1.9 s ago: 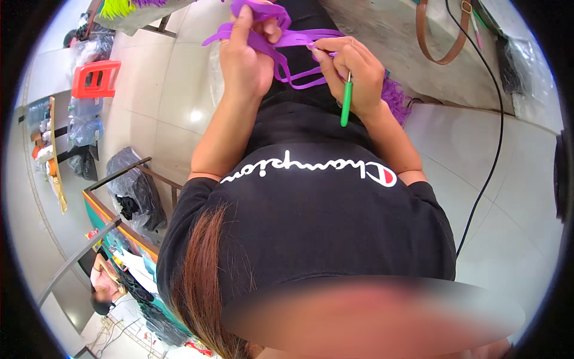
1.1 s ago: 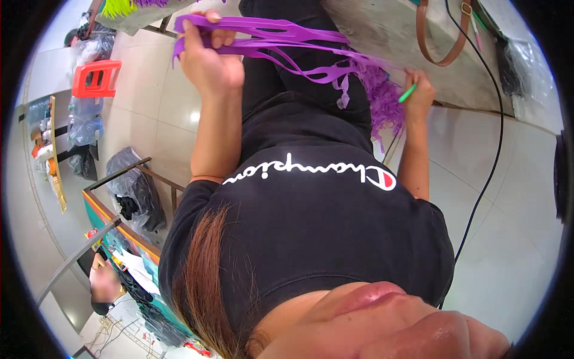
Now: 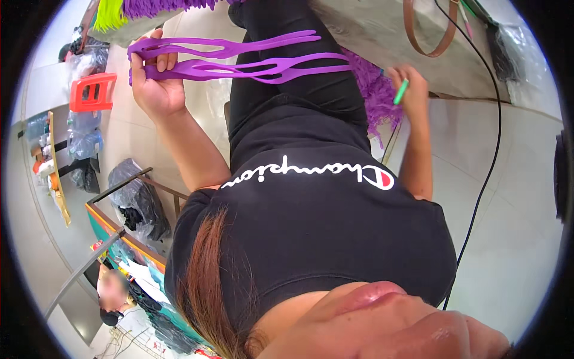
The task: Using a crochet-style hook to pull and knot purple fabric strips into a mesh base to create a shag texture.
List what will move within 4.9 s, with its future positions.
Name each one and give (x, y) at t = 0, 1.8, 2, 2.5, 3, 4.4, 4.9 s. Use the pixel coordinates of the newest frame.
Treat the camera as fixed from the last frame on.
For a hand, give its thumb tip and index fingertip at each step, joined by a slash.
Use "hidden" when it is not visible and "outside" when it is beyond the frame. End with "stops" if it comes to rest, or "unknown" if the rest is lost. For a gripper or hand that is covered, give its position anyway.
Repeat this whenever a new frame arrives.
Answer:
green-handled hook tool: (401, 91) (309, 71) (231, 9) (187, 68) outside hidden hidden
bunch of slotted purple straps: (235, 59) outside outside outside hidden hidden hidden
right hand: (389, 74)/(397, 74) (267, 59)/(290, 52) outside (172, 55)/(189, 42) outside unknown

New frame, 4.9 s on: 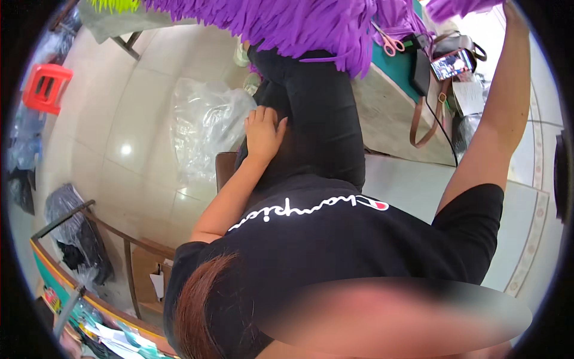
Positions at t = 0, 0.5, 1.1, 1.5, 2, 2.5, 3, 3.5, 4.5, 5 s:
green-handled hook tool: (483, 34) (515, 104) (374, 134) (424, 142) (363, 142) (348, 149) (373, 141) (376, 135) (379, 123) (402, 98)
purple sheet of joined straps: (415, 32) (403, 85) (321, 103) (315, 108) (284, 84) (283, 117) (297, 133) (292, 125) (297, 117) (291, 116)
left hand: (284, 119)/(274, 111) (297, 104)/(318, 95) (314, 123)/(321, 101) (260, 106)/(292, 75) (272, 112)/(272, 79) (232, 93)/(280, 81) (256, 84)/(296, 91) (298, 110)/(291, 91) (306, 113)/(299, 94) (302, 97)/(297, 88)

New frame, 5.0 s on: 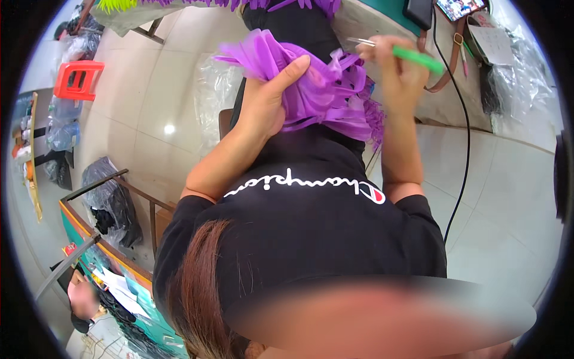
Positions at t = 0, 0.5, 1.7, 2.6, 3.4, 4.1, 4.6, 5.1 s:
green-handled hook tool: (413, 57) (369, 113) (461, 101) (380, 90) (451, 25) (351, 112) (410, 71) (376, 59)
purple sheet of joined straps: (305, 85) (298, 80) (322, 86) (293, 75) (309, 89) (291, 78) (299, 77) (306, 83)
left hand: (307, 62)/(303, 55) (312, 55)/(306, 51) (287, 63)/(275, 39) (308, 73)/(271, 23) (299, 99)/(307, 91) (297, 55)/(295, 53) (286, 49)/(287, 51) (301, 65)/(298, 63)
right hand: (378, 43)/(375, 40) (335, 85)/(342, 76) (439, 85)/(443, 91) (388, 64)/(354, 97) outside/(430, 23) (312, 91)/(324, 89) (387, 43)/(371, 67) (339, 59)/(359, 54)

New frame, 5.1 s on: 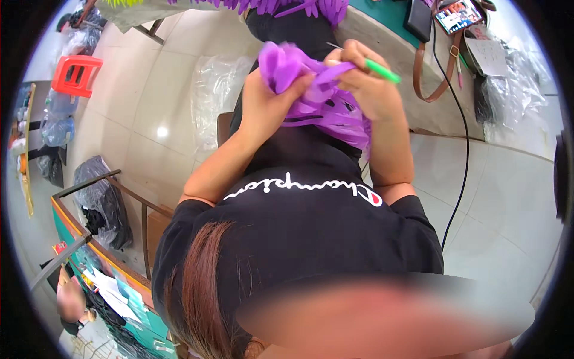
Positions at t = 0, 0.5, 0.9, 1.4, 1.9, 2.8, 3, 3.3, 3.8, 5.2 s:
green-handled hook tool: (378, 69) (408, 78) (431, 87) (409, 104) (389, 107) (442, 52) (440, 56) (391, 122) (372, 129) (379, 78)
purple sheet of joined straps: (309, 90) (319, 91) (331, 92) (309, 81) (296, 77) (334, 106) (335, 96) (314, 87) (305, 88) (317, 93)
left hand: (305, 72)/(302, 70) (260, 53)/(272, 56) (309, 93)/(313, 53) (320, 84)/(291, 34) (312, 76)/(291, 38) (316, 125)/(329, 106) (313, 101)/(317, 90) (307, 67)/(307, 63) (308, 63)/(308, 66) (317, 82)/(313, 67)
right hand: (343, 68)/(362, 64) (518, 121)/(515, 117) (419, 65)/(410, 73) (414, 77)/(384, 96) (391, 72)/(363, 103) (436, 24)/(418, 46) (435, 33)/(421, 60) (373, 100)/(362, 114) (350, 108)/(347, 113) (340, 66)/(360, 79)

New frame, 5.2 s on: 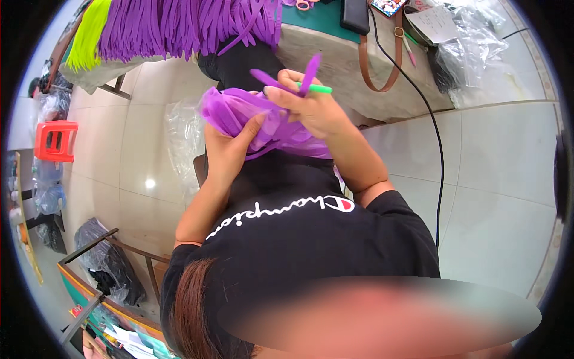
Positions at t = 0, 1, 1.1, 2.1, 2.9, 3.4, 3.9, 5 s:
green-handled hook tool: (313, 88) (326, 91) (325, 93) (382, 37) (303, 145) (337, 72) (326, 61) (428, 73)
purple sheet of joined straps: (260, 121) (241, 113) (238, 112) (269, 128) (239, 123) (254, 126) (255, 124) (250, 123)
left hand: (258, 111)/(252, 97) (255, 112)/(216, 75) (253, 111)/(216, 75) (259, 155)/(270, 138) (239, 102)/(242, 102) (236, 100)/(241, 100) (237, 103)/(236, 102) (224, 100)/(213, 82)
right hand: (271, 90)/(296, 94) (324, 56)/(311, 98) (322, 60)/(309, 101) (370, 10)/(354, 32) (262, 141)/(272, 138) (304, 61)/(306, 80) (310, 36)/(300, 61) (407, 41)/(407, 59)

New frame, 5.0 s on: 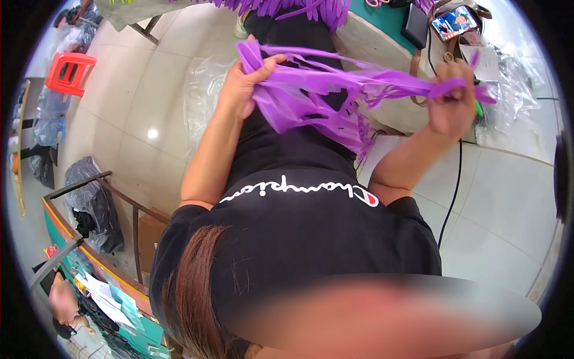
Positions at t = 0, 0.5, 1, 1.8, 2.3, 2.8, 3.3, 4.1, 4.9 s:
green-handled hook tool: (476, 106) (426, 92) (380, 103) (442, 52) (354, 128) (340, 127) (374, 58) (484, 123) (383, 110)
purple sheet of joined straps: (300, 94) (302, 94) (285, 82) (304, 109) (292, 90) (287, 89) (296, 93) (305, 85) (280, 87)
left hand: (276, 64)/(266, 43) (302, 83)/(278, 47) (298, 74)/(266, 40) (283, 112)/(304, 96) (292, 65)/(292, 65) (289, 66)/(289, 68) (296, 72)/(296, 70) (267, 63)/(274, 58) (298, 86)/(293, 63)
right hand: (468, 73)/(462, 87) (430, 61)/(402, 83) (373, 72)/(353, 101) (428, 20)/(420, 39) (314, 104)/(329, 110) (301, 101)/(314, 107) (355, 37)/(339, 53) (486, 83)/(466, 87) (378, 77)/(355, 106)

